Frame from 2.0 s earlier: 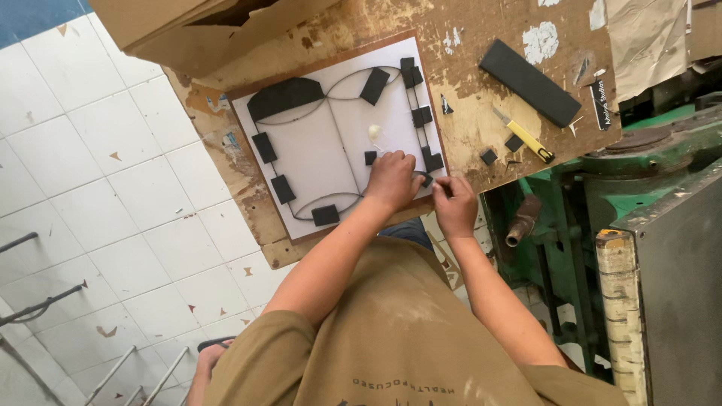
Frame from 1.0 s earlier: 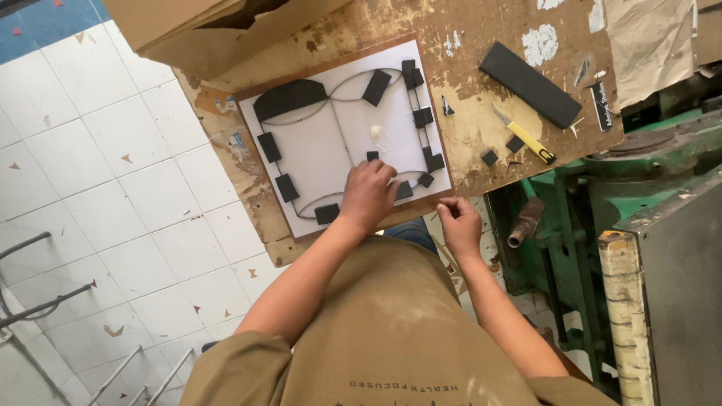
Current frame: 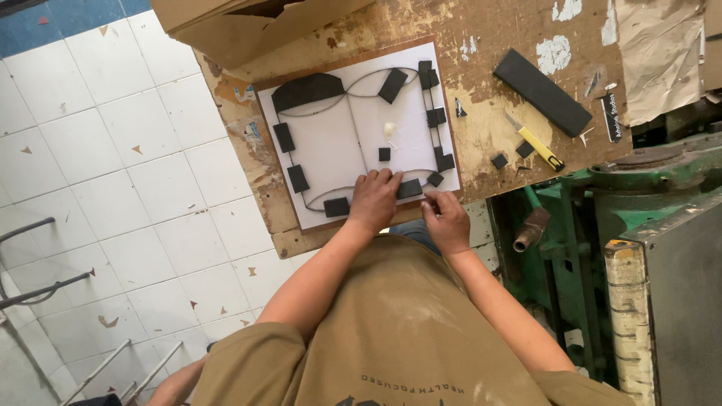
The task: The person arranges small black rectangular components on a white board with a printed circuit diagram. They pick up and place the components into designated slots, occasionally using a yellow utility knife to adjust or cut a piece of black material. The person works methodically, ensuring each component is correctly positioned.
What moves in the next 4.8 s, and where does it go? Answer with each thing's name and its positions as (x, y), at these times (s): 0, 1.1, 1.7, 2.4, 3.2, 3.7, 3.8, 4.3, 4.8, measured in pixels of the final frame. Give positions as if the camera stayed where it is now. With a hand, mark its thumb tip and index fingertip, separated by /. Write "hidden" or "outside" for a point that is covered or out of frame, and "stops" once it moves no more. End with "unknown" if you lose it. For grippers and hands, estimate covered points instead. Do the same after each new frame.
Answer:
black rectangular foam block: (408, 188) (408, 190) (408, 189) (425, 185) (382, 210) (339, 188) (340, 188) (333, 195) (332, 192)
small black foam square: (385, 153) (385, 153) (385, 153) (385, 153) (385, 153) (384, 157) (381, 157) (398, 141) (400, 148)
left hand: (399, 190)/(400, 175) (388, 203)/(387, 187) (361, 201)/(359, 188) (381, 192)/(384, 184) (372, 199)/(373, 189) (325, 184)/(326, 172) (329, 185)/(328, 172) (329, 197)/(321, 175) (333, 201)/(323, 174)
right hand: (424, 204)/(426, 195) (409, 198)/(408, 196) (407, 194)/(410, 193) (438, 188)/(430, 178) (388, 195)/(377, 197) (381, 165)/(385, 153) (377, 164)/(383, 153) (401, 144)/(402, 135) (400, 151)/(401, 144)

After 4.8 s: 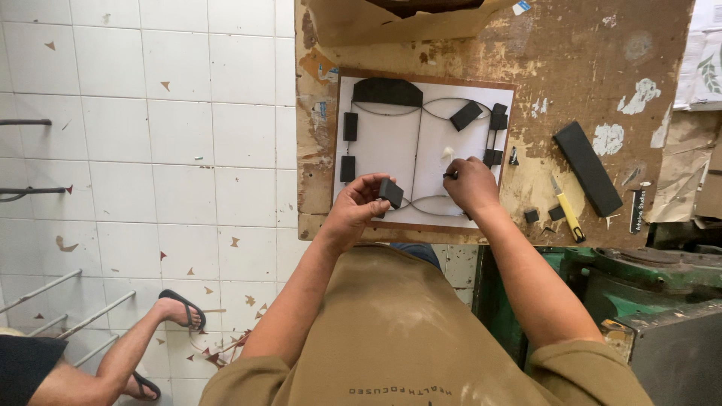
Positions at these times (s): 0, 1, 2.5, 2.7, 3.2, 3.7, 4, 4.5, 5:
black rectangular foam block: (390, 193) (417, 200) (443, 187) (449, 191) (453, 184) (464, 199) (461, 192) (454, 189) (450, 189)
small black foam square: (451, 175) (437, 201) (473, 205) (475, 195) (460, 204) (465, 189) (457, 196) (468, 185) (454, 189)
left hand: (391, 202)/(387, 174) (412, 208)/(417, 176) (435, 198)/(449, 161) (443, 203)/(457, 164) (454, 204)/(457, 165) (461, 202)/(474, 181) (453, 190)/(474, 178) (448, 199)/(459, 169) (442, 193)/(461, 177)
right hand: (448, 178)/(450, 171) (434, 212)/(441, 200) (465, 218)/(478, 204) (471, 209)/(482, 195) (461, 213)/(473, 198) (471, 189)/(471, 182) (466, 193)/(464, 188) (481, 185)/(478, 179) (463, 189)/(462, 183)

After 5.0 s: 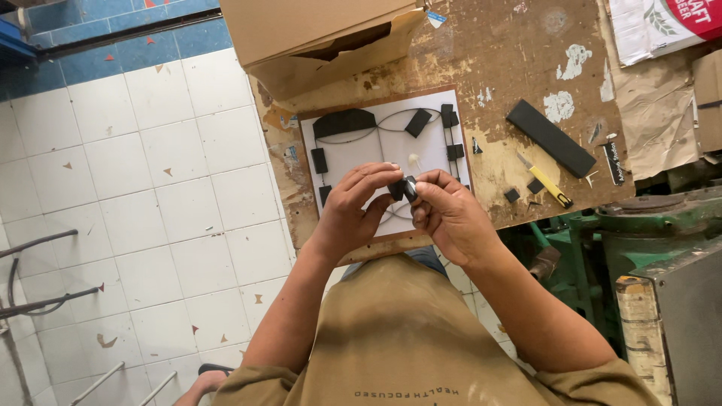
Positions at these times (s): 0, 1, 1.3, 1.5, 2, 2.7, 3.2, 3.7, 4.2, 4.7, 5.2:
black rectangular foam block: (397, 188) (346, 201) (382, 215) (413, 231) (421, 260) (426, 220) stops
small black foam square: (411, 188) (436, 184) (431, 177) stops
left hand: (394, 194)/(401, 174) (333, 202)/(337, 186) (376, 223)/(368, 198) (409, 241)/(405, 212) (405, 259)/(420, 241) (413, 229)/(414, 208) (420, 227)/(420, 211) (422, 229)/(420, 210) (403, 224)/(405, 206) (402, 227)/(400, 204) (401, 229)/(395, 198)
right hand: (418, 185)/(417, 182) (434, 191)/(438, 185) (433, 186)/(433, 186) (432, 223)/(422, 228) (438, 257)/(425, 252) (435, 221)/(436, 216) (449, 223)/(448, 208) (435, 222)/(432, 215) stops

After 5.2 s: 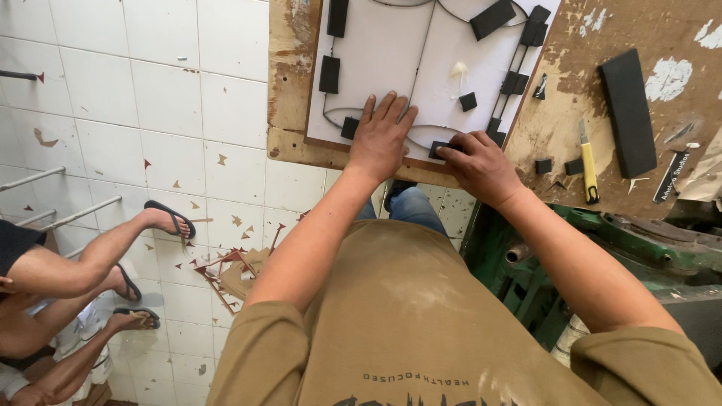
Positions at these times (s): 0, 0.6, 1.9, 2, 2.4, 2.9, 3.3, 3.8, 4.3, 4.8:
black rectangular foam block: (443, 151) (443, 152) (432, 149) (431, 150) (429, 147) (443, 155) (440, 154) (443, 155) (446, 156) (450, 155)
left hand: (405, 151)/(415, 111) (404, 150)/(414, 103) (402, 148)/(412, 103) (403, 148)/(412, 102) (404, 149)/(414, 97) (436, 162)/(439, 153) (435, 164)/(432, 163) (442, 158)/(437, 162) (447, 161)/(443, 163) (445, 168)/(447, 165)
right hand: (444, 161)/(441, 152) (442, 162)/(439, 157) (432, 160)/(430, 154) (433, 159)/(430, 152) (427, 159)/(425, 149) (483, 178)/(487, 179) (497, 167)/(503, 165) (492, 165)/(498, 159) (494, 168)/(500, 161) (498, 168)/(501, 161)

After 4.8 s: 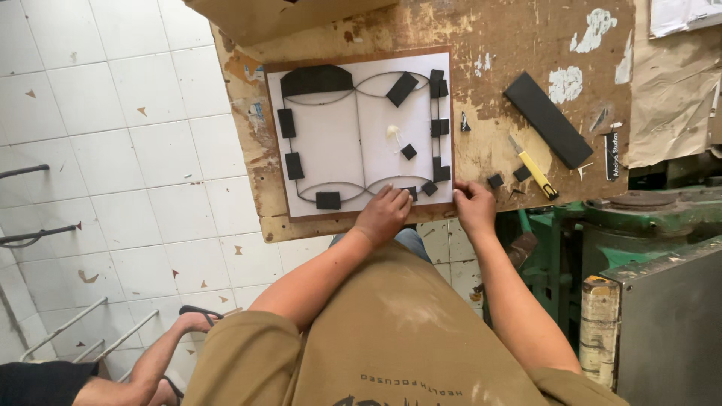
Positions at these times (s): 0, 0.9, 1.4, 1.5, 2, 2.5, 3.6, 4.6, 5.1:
small black foam square: (408, 151) (408, 151) (408, 152) (406, 152) (396, 139) (395, 155) (350, 153) (365, 156) (356, 166)
black rectangular foam block: (402, 88) (402, 88) (413, 82) (411, 83) (341, 124) (334, 129) (331, 143) (347, 138) (341, 141)
left hand: (406, 206)/(407, 203) (349, 173)/(348, 158) (414, 96)/(407, 82) (411, 94)/(404, 79) (339, 128)/(341, 106) (330, 139)/(328, 104) (330, 160)/(333, 114) (349, 162)/(343, 119) (340, 159)/(339, 114)
right hand: (454, 191)/(455, 184) (416, 159)/(420, 149) (408, 164)/(410, 152) (407, 163)/(409, 153) (397, 146)/(396, 138) (396, 159)/(396, 154) (348, 164)/(349, 150) (368, 160)/(374, 148) (355, 178)/(363, 161)

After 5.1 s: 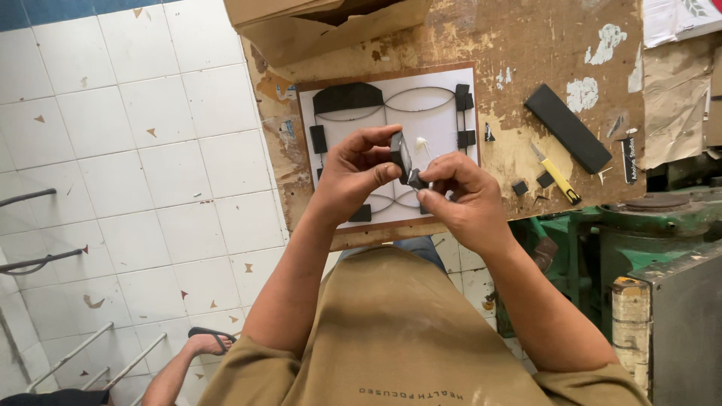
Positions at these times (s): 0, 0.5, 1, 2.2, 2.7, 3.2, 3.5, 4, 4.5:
small black foam square: (417, 179) (419, 168) (418, 177) (418, 156) (434, 167) stops
black rectangular foam block: (400, 157) (396, 158) (395, 149) (408, 155) (383, 158) (407, 165) (430, 190) (434, 87) (425, 85)
left hand: (402, 173)/(399, 131) (394, 171)/(397, 131) (389, 159)/(386, 119) (409, 171)/(405, 135) (375, 165)/(374, 134) (399, 179)/(394, 142) (418, 198)/(424, 165) (396, 144)/(389, 112) (387, 137)/(381, 130)
right hand: (417, 191)/(426, 175) (420, 182)/(424, 169) (417, 187)/(424, 174) (421, 165)/(427, 154) (435, 174)/(436, 168) (436, 161)/(428, 159) (450, 176)/(432, 180) (443, 114)/(438, 82) (434, 91)/(427, 81)

